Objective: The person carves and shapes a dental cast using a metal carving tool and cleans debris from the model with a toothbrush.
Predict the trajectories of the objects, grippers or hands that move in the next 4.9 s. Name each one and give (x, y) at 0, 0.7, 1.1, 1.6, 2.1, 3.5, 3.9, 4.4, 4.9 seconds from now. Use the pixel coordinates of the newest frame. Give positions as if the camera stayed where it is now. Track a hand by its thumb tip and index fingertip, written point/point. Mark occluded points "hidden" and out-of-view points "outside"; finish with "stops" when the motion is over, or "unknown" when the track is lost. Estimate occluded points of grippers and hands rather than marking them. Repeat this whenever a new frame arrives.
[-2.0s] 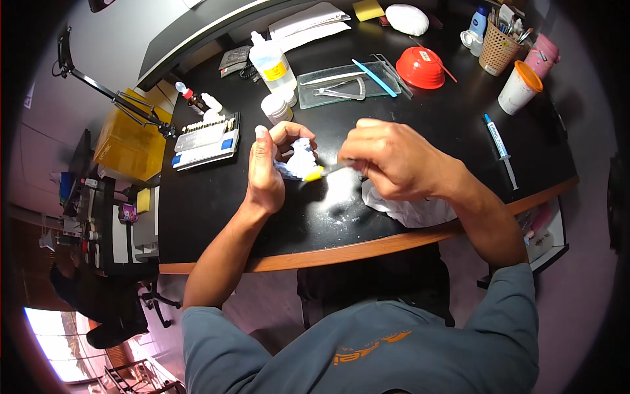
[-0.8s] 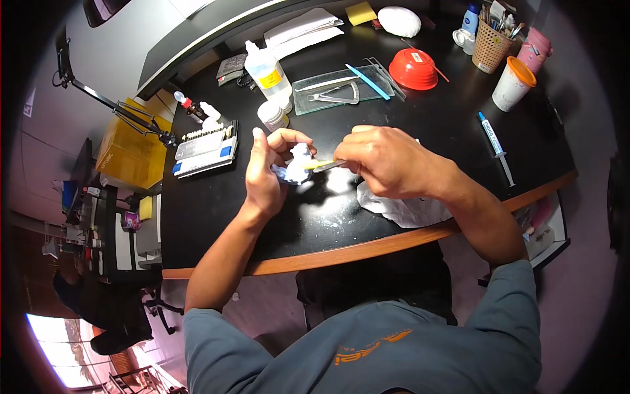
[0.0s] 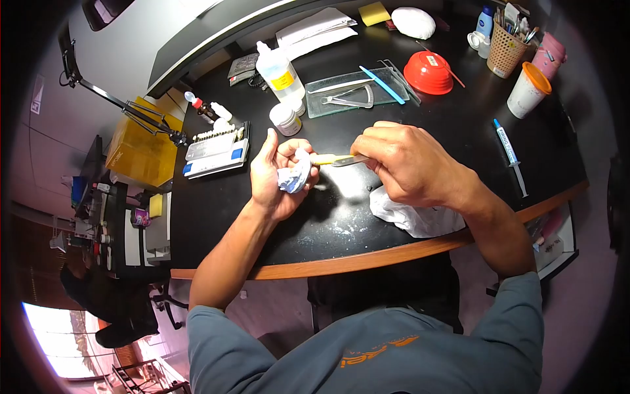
pale blue dental cast: (295, 172) (283, 154) (296, 158) (325, 176) (333, 177) (320, 170) (325, 162) (324, 170) (321, 168)
yellow toothbrush: (340, 159) (386, 157) (356, 156) stops
metal carving scalpel: (350, 161) (377, 149) (374, 172) (359, 193) (366, 194) (358, 193) (369, 194) (383, 194) (382, 192)
left hand: (267, 128)/(303, 147) (271, 130)/(294, 127) (287, 158)/(305, 132) (334, 179)/(309, 166) (348, 193)/(341, 132) (335, 196)/(318, 143) (342, 186)/(311, 134) (353, 199)/(315, 142) (348, 194)/(309, 132)
right hand: (375, 161)/(368, 157) (397, 151)/(395, 146) (363, 171)/(370, 162) (345, 204)/(361, 179) (356, 178)/(349, 158) (361, 198)/(339, 177) (337, 187)/(337, 174) (345, 182)/(362, 181) (347, 179)/(363, 179)

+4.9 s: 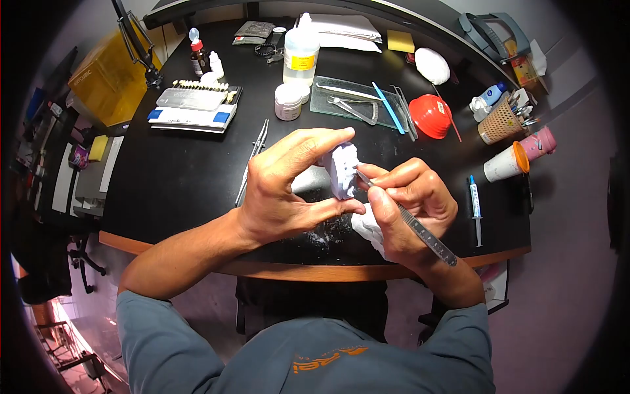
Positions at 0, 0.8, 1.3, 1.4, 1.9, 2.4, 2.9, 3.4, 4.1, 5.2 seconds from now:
left hand: (356, 206)/(351, 130) (348, 200)/(351, 137) (348, 197)/(345, 140) (348, 198)/(346, 144) (342, 196)/(340, 153) (342, 199)/(343, 156) (340, 209)/(343, 154) (337, 208)/(351, 147) (348, 194)/(360, 139) (342, 213)/(359, 140)
right hand: (372, 191)/(389, 198) (376, 189)/(391, 199) (370, 194)/(388, 201) (372, 194)/(390, 202) (371, 199)/(390, 208) (373, 204)/(392, 209) (377, 205)/(394, 208) (378, 206)/(397, 208) (376, 199)/(392, 199) (372, 198)/(391, 202)

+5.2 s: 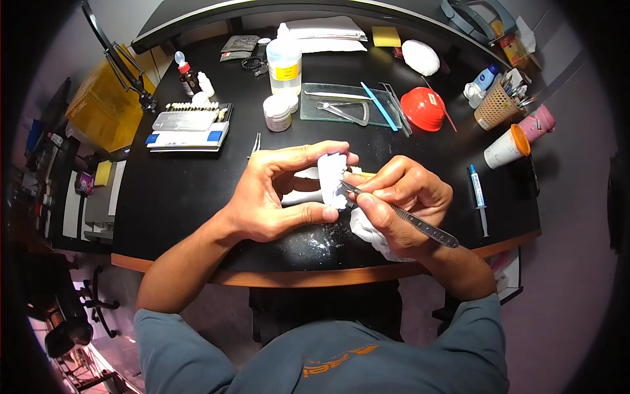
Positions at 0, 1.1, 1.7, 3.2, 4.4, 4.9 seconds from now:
pale blue dental cast: (333, 179) (332, 179) (302, 176) (323, 183) (287, 161) (289, 161)
yellow toothbrush: (368, 174) (368, 174) (368, 174) (332, 219) (368, 169) (352, 164)
metal carving scalpel: (399, 212) (398, 209) (413, 174) hidden (382, 175) (372, 216)
left hand: (334, 219)/(345, 144) (332, 222)/(344, 142) (293, 198)/(310, 160) (327, 217)/(332, 172) (277, 148)/(315, 149) (281, 159)/(313, 151)
right hand: (361, 201)/(381, 203) (362, 201)/(377, 202) (399, 156)/(381, 143) (362, 214)/(362, 209) (387, 171)/(380, 165) (368, 206)/(355, 202)

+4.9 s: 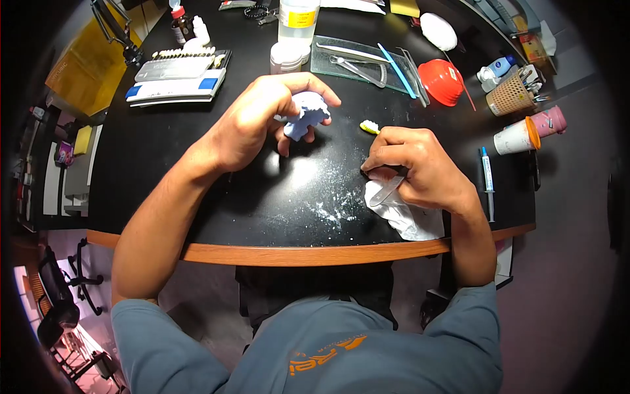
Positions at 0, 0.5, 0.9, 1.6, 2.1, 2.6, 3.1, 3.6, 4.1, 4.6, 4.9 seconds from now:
pale blue dental cast: (306, 113) (337, 136) (349, 147) (346, 146) (345, 141) (348, 149) (352, 150) (354, 145) stops
metal carving scalpel: (390, 187) (411, 169) (430, 153) (425, 142) (428, 142) (428, 146) (430, 144) (432, 141) (430, 138) (444, 143) (442, 157)
left hand: (301, 108)/(332, 106) (343, 170)/(343, 116) (365, 181)/(351, 122) (367, 175)/(351, 124) (364, 169)/(353, 116) (362, 181)/(356, 126) (364, 180)/(360, 129) (361, 177)/(362, 122) (360, 180)/(366, 124) (362, 176)/(369, 120) (358, 178)/(367, 117)
right hand: (386, 176)/(373, 169) (381, 152)/(384, 149) (377, 141)/(370, 131) (369, 153)/(372, 142) (372, 156)/(371, 145) (373, 157)/(372, 148) (375, 155)/(374, 148) (379, 145)/(374, 139) (377, 144)/(372, 139) (381, 147)/(383, 138) (385, 153)/(388, 140)

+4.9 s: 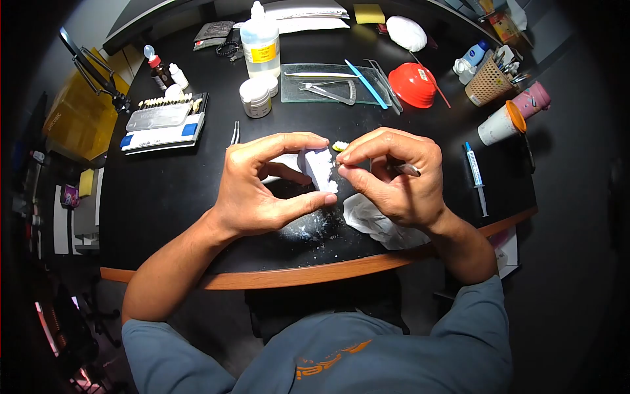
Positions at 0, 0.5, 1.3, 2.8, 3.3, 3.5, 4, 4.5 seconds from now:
pale blue dental cast: (318, 169) (320, 171) (322, 181) (319, 181) (321, 184) (323, 185) (313, 176) (296, 160)
metal carving scalpel: (404, 168) (395, 184) (391, 178) (381, 181) (377, 185) (377, 185) (389, 185) (367, 202)
small dental crown: (336, 163) (333, 165) (334, 165) (334, 161) (333, 164) (333, 164) (346, 176) hidden
left hand: (326, 201)/(326, 143) (326, 201)/(327, 145) (321, 175)/(336, 155) (297, 135)/(337, 167) (306, 143)/(337, 170) (312, 151)/(339, 166) (291, 134)/(333, 158) (273, 115)/(314, 155)
right hand: (348, 174)/(347, 162) (353, 171)/(338, 166) (344, 170)/(338, 160) (337, 168)/(340, 158) (337, 171)/(340, 162) (338, 172)/(340, 162) (353, 184)/(357, 175) (365, 204)/(365, 194)

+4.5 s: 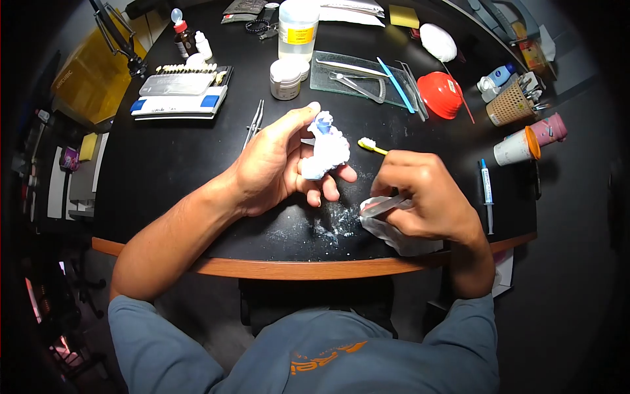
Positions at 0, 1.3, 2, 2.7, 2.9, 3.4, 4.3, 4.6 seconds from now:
pale blue dental cast: (326, 150) (320, 155) (344, 171) (348, 170) (347, 170) (336, 169) (339, 176) (337, 174)
metal carving scalpel: (390, 204) (398, 187) (406, 196) (406, 200) (408, 199) (404, 200) (405, 204) (404, 205)
left hand: (309, 99)/(344, 147) (308, 105)/(334, 147) (333, 123)/(354, 147) (330, 121)/(359, 142) (331, 120)/(360, 146) (338, 113)/(355, 156) (341, 125)/(354, 148) (338, 119)/(356, 149)
right hand: (387, 205)/(389, 195) (359, 177)/(363, 166) (368, 172)/(387, 174) (371, 170)/(392, 182) (374, 172)/(393, 184) (368, 174)/(388, 183) (370, 176)/(391, 190) (369, 180)/(388, 191)

